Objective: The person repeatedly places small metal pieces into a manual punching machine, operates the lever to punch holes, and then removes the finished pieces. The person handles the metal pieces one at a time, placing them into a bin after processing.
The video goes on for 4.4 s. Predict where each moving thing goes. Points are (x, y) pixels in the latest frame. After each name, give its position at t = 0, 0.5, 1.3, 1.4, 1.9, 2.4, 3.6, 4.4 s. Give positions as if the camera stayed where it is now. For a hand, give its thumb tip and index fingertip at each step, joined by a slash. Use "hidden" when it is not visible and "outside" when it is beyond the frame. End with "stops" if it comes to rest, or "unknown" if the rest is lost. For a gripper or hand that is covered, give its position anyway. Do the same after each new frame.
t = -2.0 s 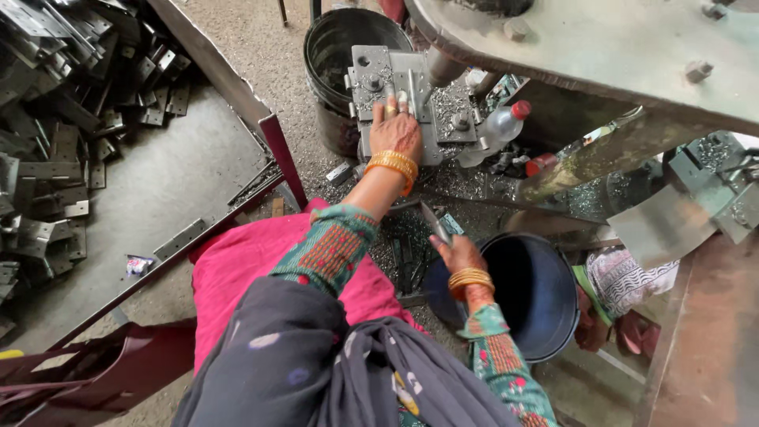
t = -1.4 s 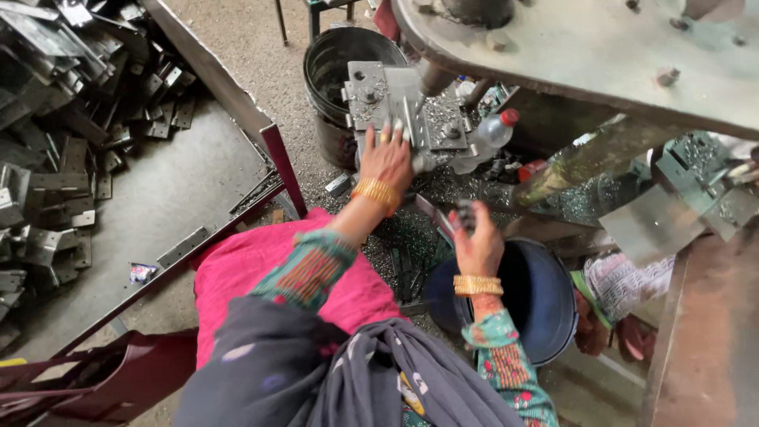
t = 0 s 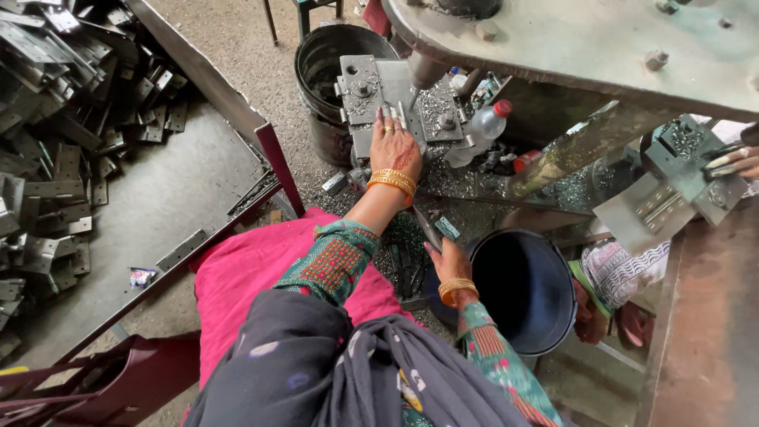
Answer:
metal machine lever: (423, 223) (424, 217) (432, 203) (429, 204) (421, 218) (419, 226) (417, 204) (415, 200)
steel hinge: (401, 120) (398, 107) (405, 112) (405, 104) (397, 97) (388, 87) (399, 86) (399, 86)
steel hinge: (180, 250) (180, 250) (180, 250) (180, 250) (180, 250) (180, 250) (176, 261) (162, 235)
left hand: (411, 139)/(399, 120) (406, 125)/(398, 114) (404, 141)/(405, 127) (408, 132)/(405, 125) (399, 122)/(393, 107) (396, 112)/(390, 101) (187, 257)/(175, 245) (181, 238)/(173, 239)
right hand: (426, 236)/(440, 241) (427, 231)/(442, 241) (435, 219)/(452, 227) (435, 222)/(451, 228) (425, 236)/(441, 242) (422, 239)/(439, 246) (448, 194)/(460, 198) (443, 190)/(460, 196)

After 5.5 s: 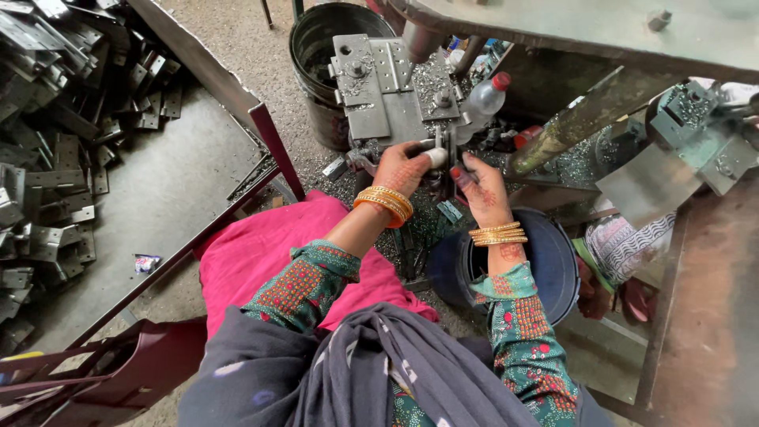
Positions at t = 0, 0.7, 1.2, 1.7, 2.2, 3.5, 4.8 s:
metal machine lever: (436, 187) (426, 177) (420, 206) (419, 202) (418, 206) (430, 182) (418, 203)
steel hinge: (434, 154) (402, 114) (392, 100) (387, 82) (389, 76) (427, 88) (393, 100)
left hand: (434, 156)/(433, 143) (405, 149)/(397, 139) (402, 120)/(392, 111) (395, 112)/(390, 96) (394, 106)/(390, 90) (424, 114)/(424, 103) (399, 136)/(390, 122)
right hand: (454, 171)/(454, 155) (439, 177)/(449, 160) (421, 221)/(435, 229) (420, 218)/(435, 224) (421, 223)/(436, 231) (448, 170)/(456, 165) (417, 226)/(431, 231)

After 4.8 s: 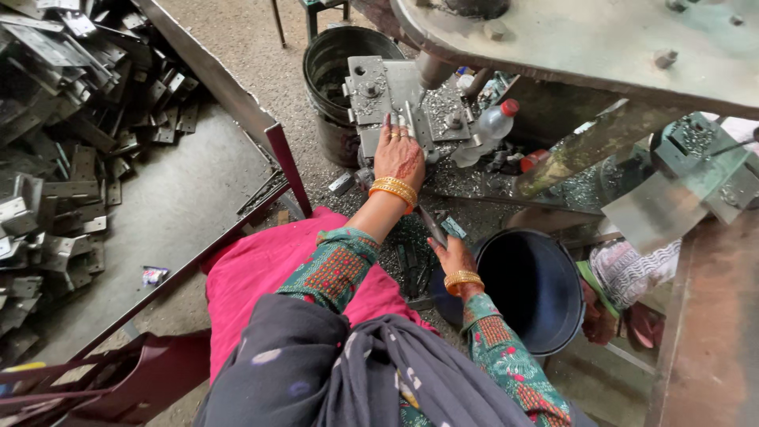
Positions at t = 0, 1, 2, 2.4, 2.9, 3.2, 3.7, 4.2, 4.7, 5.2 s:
metal machine lever: (427, 219) (430, 220) (409, 213) (423, 195) (424, 197) (425, 197) (427, 199) (432, 204) stops
steel hinge: (408, 121) (409, 98) (383, 110) stops
bunch of steel hinges: hidden hidden hidden hidden outside (13, 240) (117, 231) (104, 259) (117, 212) (122, 250)
left hand: (410, 155)/(402, 140) (406, 132)/(402, 125) (271, 232)/(268, 225) (87, 270)/(63, 266) (28, 245)/outside (38, 245)/(28, 243) (135, 234)/(132, 230) (120, 250)/(68, 253) (121, 192)/(110, 184) (137, 233)/(108, 232)
right hand: (425, 242)/(439, 248) (425, 241)/(442, 244) (435, 226)/(449, 217) (459, 205)/(468, 206) unknown

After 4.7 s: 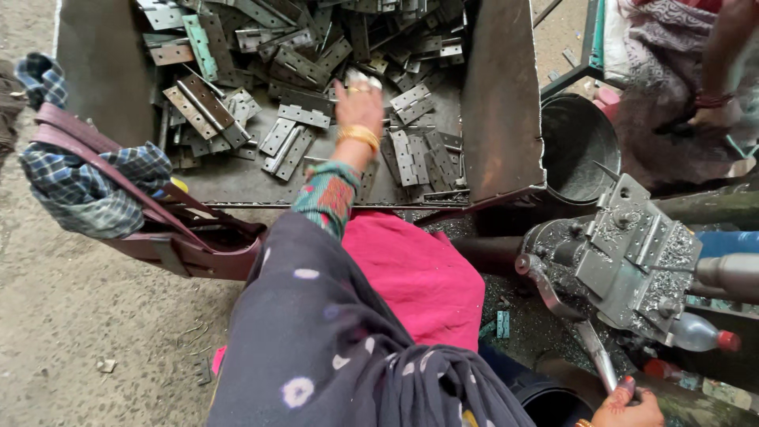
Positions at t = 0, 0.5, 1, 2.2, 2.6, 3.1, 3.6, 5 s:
metal machine lever: (589, 337) (589, 339) (593, 334) (595, 338) (595, 338) (592, 335) (615, 348) (573, 354)
bunch of steel hinges: (356, 113) (333, 142) (346, 148) (391, 146) stops
steel hinge: hidden hidden hidden hidden hidden (406, 140) (453, 179) (652, 272)
left hand: (373, 102)/(371, 90) (353, 140)/(337, 122) (337, 148)/(333, 140) (417, 185)/(419, 168) (411, 175)/(410, 155) (408, 181)/(411, 157) (451, 186)/(458, 171) (627, 293)/(616, 289)
right hand: (631, 384)/(633, 379) (632, 383)/(631, 391) (627, 391)/(629, 398) (629, 378)/(631, 394) (628, 380)/(630, 395) (625, 376)/(628, 391) (639, 385)/(644, 400) (566, 372)/(571, 384)

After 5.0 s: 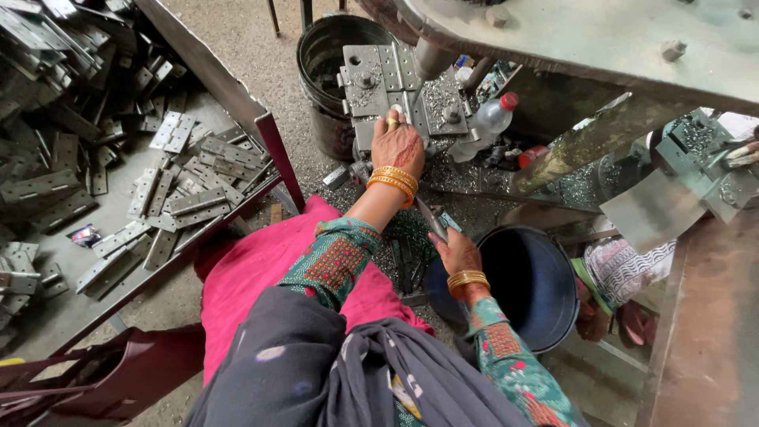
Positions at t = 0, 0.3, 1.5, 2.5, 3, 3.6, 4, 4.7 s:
metal machine lever: (427, 213) (425, 198) (419, 208) (429, 197) (424, 193) (422, 218) (423, 218) (424, 198)
steel hinge: (406, 114) (401, 110) (394, 90) (408, 104) (399, 118) (403, 113) (405, 101) (398, 87)
left hand: (407, 142)/(402, 145) (404, 145)/(396, 151) (394, 121)/(392, 111) (420, 123)/(419, 123) (412, 143)/(396, 130) (408, 137)/(399, 124) (402, 124)/(395, 117) (398, 120)/(388, 110)
right hand: (431, 230)/(445, 233) (431, 217)/(445, 226) (423, 228)/(440, 237) (447, 184)/(457, 180) (435, 195)/(448, 189) (422, 232)/(434, 236) (419, 230)/(432, 233) (429, 219)/(443, 226)

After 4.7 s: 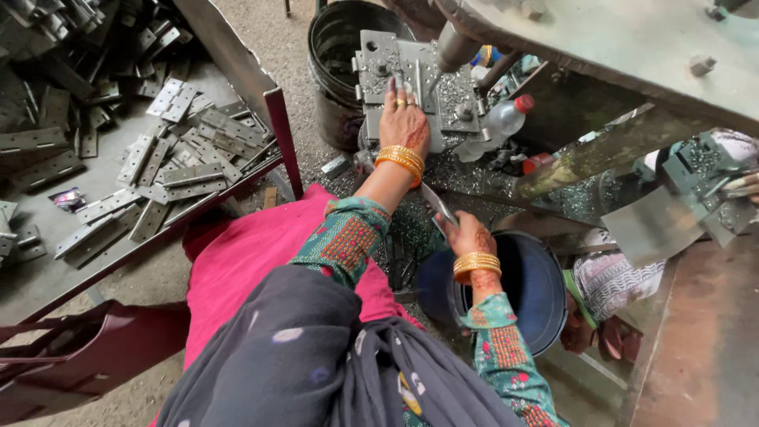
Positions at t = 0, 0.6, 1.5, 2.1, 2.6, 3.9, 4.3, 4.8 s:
metal machine lever: (433, 199) (423, 214) (412, 183) (429, 182) (443, 187) (422, 211) (423, 216) (444, 200)
steel hinge: hidden hidden (199, 139) (241, 127) (422, 125) (410, 82) (409, 68) (430, 156)
left hand: (415, 118)/(406, 107) (409, 106)/(401, 97) (229, 161)/(202, 132) (264, 146)/(268, 147) (436, 152)/(426, 131) (410, 106)/(405, 95) (410, 95)/(407, 75) (420, 163)/(421, 149)
right hand: (436, 220)/(449, 229) (428, 229)/(442, 233) (446, 173)/(460, 178) (453, 174)/(467, 176) (453, 187)/(465, 186) (424, 226)/(437, 231) (429, 230)/(438, 237) (461, 187)/(470, 189)

